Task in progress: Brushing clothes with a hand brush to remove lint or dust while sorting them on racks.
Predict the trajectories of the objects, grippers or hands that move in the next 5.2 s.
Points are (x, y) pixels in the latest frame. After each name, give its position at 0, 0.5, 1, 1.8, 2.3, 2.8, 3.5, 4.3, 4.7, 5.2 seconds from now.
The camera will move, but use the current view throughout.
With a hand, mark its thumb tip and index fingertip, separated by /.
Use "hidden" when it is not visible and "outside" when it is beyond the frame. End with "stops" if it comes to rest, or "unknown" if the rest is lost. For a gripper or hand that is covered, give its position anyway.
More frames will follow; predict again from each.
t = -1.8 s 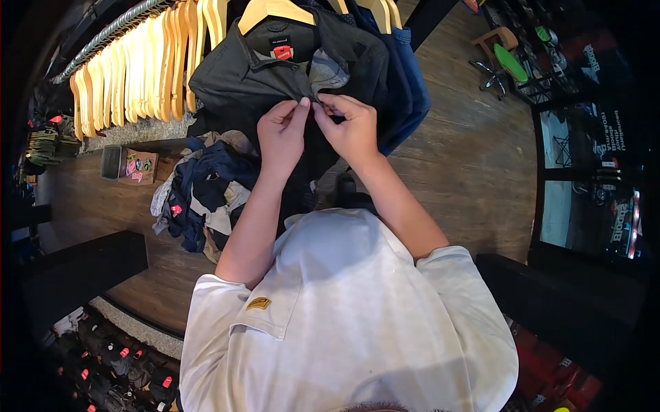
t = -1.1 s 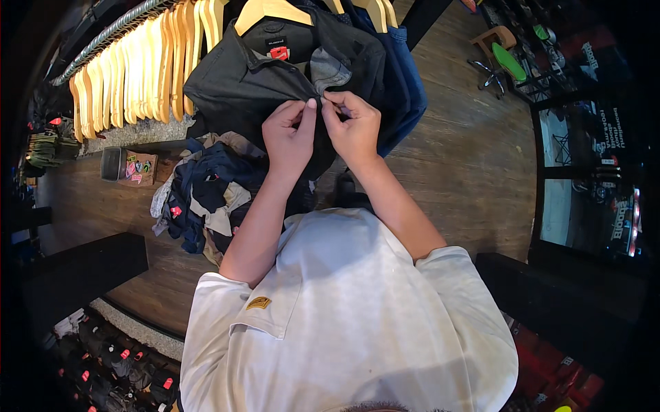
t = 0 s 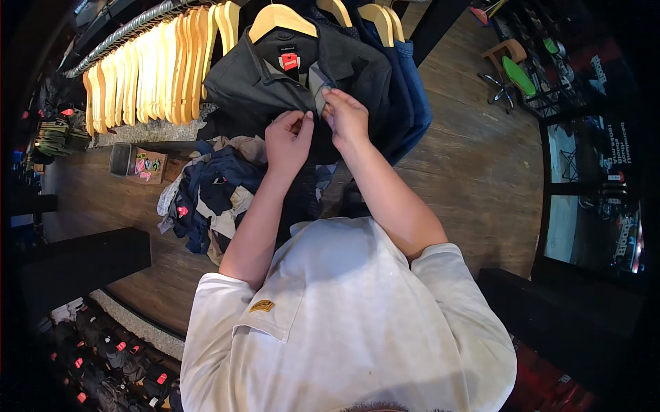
black button-up shirt on wooden hanger: (299, 103) (302, 102) (294, 108) (293, 115) (295, 110) (299, 109) (293, 103) (295, 101) stops
left hand: (312, 114)/(306, 120) (268, 91)/(280, 76) (275, 99)/(276, 92) (284, 96)/(285, 91) (290, 89)/(284, 87) (304, 86)/(296, 78) (295, 67)/(282, 81) (299, 71)/(293, 66) (296, 75)/(294, 62) (294, 80)/(295, 58)
right hand: (325, 89)/(328, 89) (322, 101)/(322, 101) (289, 108)/(294, 107) (289, 103)/(294, 103) (293, 94)/(302, 94) (306, 88)/(311, 86) (299, 89)/(300, 80) (295, 85)/(304, 71) (296, 86)/(308, 65) (307, 79)/(301, 77)

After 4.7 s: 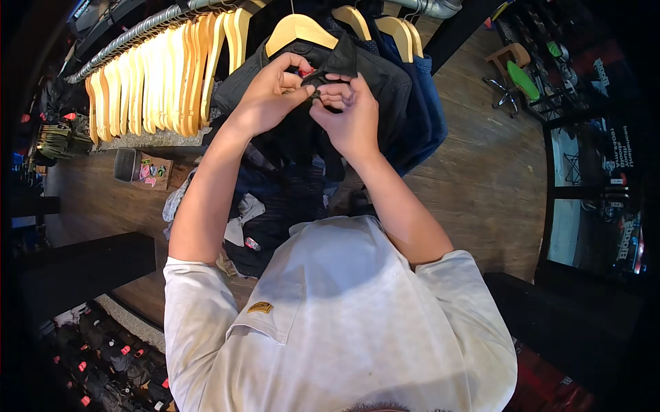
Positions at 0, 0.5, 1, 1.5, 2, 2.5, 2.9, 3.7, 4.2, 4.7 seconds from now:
left hand: (313, 90)/(311, 76) (313, 96)/(314, 74) (309, 107)/(314, 77) (285, 103)/(305, 76) (264, 85)/(265, 76) (299, 73)/(300, 71) (303, 64)/(301, 66) (305, 67)/(304, 74) (308, 84)/(306, 76) (305, 79)/(303, 69)
right hand: (313, 101)/(326, 79) (325, 95)/(319, 92) (319, 98)/(315, 99) (330, 88)/(328, 79) (334, 91)/(330, 85) (318, 79)/(317, 72) (317, 77)/(317, 71) (317, 77)/(319, 64) (324, 78)/(324, 68) (325, 74)/(323, 64)

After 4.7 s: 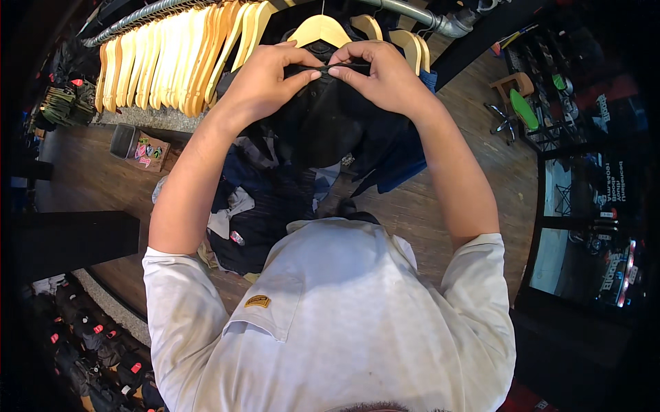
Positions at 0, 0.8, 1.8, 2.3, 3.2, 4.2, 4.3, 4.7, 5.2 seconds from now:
black button-up shirt on wooden hanger: (322, 113) (323, 116) (319, 87) (331, 84) (207, 144) (190, 115) (202, 108) (210, 122) (198, 167)
left hand: (315, 76)/(315, 67) (323, 83)/(319, 74) (297, 48)/(303, 16) (301, 40)/(303, 14) (131, 58)/(127, 31) (63, 111)/(61, 90) (77, 98)/(74, 75) (81, 129)/(76, 114) (96, 218)/(88, 207)
right hand: (334, 73)/(334, 64) (332, 73)/(331, 69) (340, 57)/(351, 34) (362, 52)/(378, 51) (288, 14)/outside outside outside outside (226, 25)/outside

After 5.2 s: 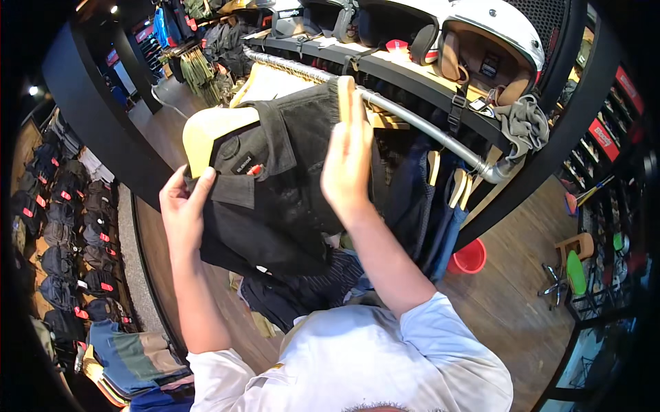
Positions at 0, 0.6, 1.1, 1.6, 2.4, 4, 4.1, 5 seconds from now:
black button-up shirt on wooden hanger: (284, 196) (241, 227) (245, 230) (249, 242) (243, 215) (208, 197) (196, 208) (198, 172)
wooden hand brush: (346, 101) (303, 122) (301, 125) (291, 150) (214, 224) (252, 270) (219, 210) (298, 85)
left hand: (211, 171)/(209, 163) (186, 217)/(184, 210) (188, 219)/(188, 213) (197, 216)/(197, 212) (198, 152)/(214, 145) (141, 92)/(155, 78) (125, 116)/(138, 99) (133, 100)/(154, 76)
right hand: (338, 127)/(352, 94) (273, 156)/(275, 122) (281, 156)/(281, 126) (297, 164)/(290, 134) (233, 229)/(212, 218) (271, 256)/(264, 255) (250, 213)/(238, 205) (265, 128)/(284, 104)

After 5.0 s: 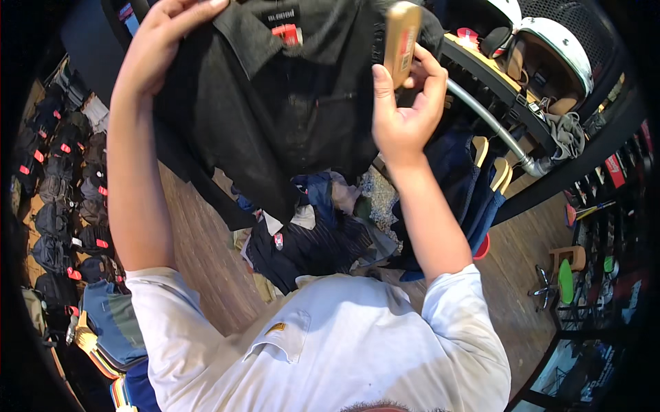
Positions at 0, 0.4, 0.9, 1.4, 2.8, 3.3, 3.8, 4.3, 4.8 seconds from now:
black button-up shirt on wooden hanger: (289, 103) (317, 111) (302, 135) (298, 144) (272, 118) (271, 122) (235, 125) (283, 156) (286, 144)
wooden hand brush: (400, 43) (262, 120) (369, 47) (413, 69) (296, 169) (233, 167) (306, 226) (312, 83) (425, 30)
left hand: outside (245, 39)/(254, 21) (235, 64)/(247, 25) (225, 91)/(224, 71) (196, 58)/(202, 47) (222, 21)/(230, 14) (157, 49)/(172, 39) (248, 50)/(198, 53) (232, 78)/(238, 76)
right hand: (364, 74)/(392, 56) (287, 134)/(287, 104) (362, 72)/(385, 50) (405, 79)/(414, 59) (316, 177)/(300, 152) (255, 184)/(238, 174) (327, 233)/(310, 216) (306, 109)/(316, 84) (370, 37)/(390, 37)

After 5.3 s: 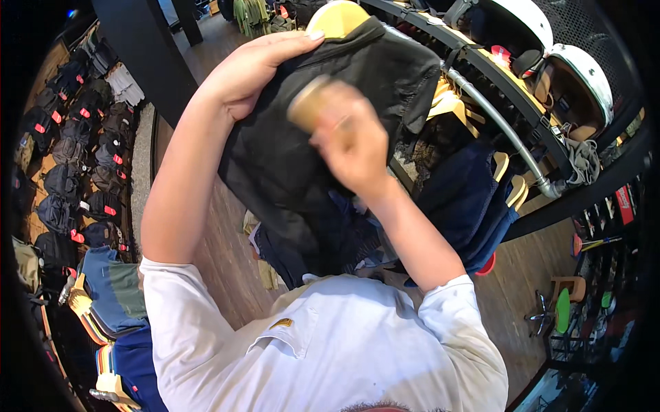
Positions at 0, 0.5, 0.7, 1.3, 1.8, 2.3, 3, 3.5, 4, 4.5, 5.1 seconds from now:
black button-up shirt on wooden hanger: (320, 134) (345, 115) (344, 118) (354, 124) (353, 108) (338, 115) (337, 108) (360, 101) (371, 92) (338, 93) (341, 112)
wooden hand brush: (318, 107) (259, 185) (261, 182) (284, 151) (305, 107) (305, 201) (406, 31) (422, 44) (499, 76) (475, 109) (475, 57)
left hand: (317, 33)/(327, 39) (322, 3)/(340, 16) (325, 2)/(344, 14) outside outside outside outside outside outside outside (280, 12)/(290, 17)
right hand: (298, 153)/(298, 123) (291, 186)/(274, 178) (287, 178)/(272, 174) (292, 177)/(279, 155) (320, 144)/(317, 110) (331, 202)/(319, 187) (394, 81)/(402, 64) (379, 70)/(406, 63) (462, 68)/(480, 80) (462, 109)/(465, 111) (449, 79)/(483, 64)

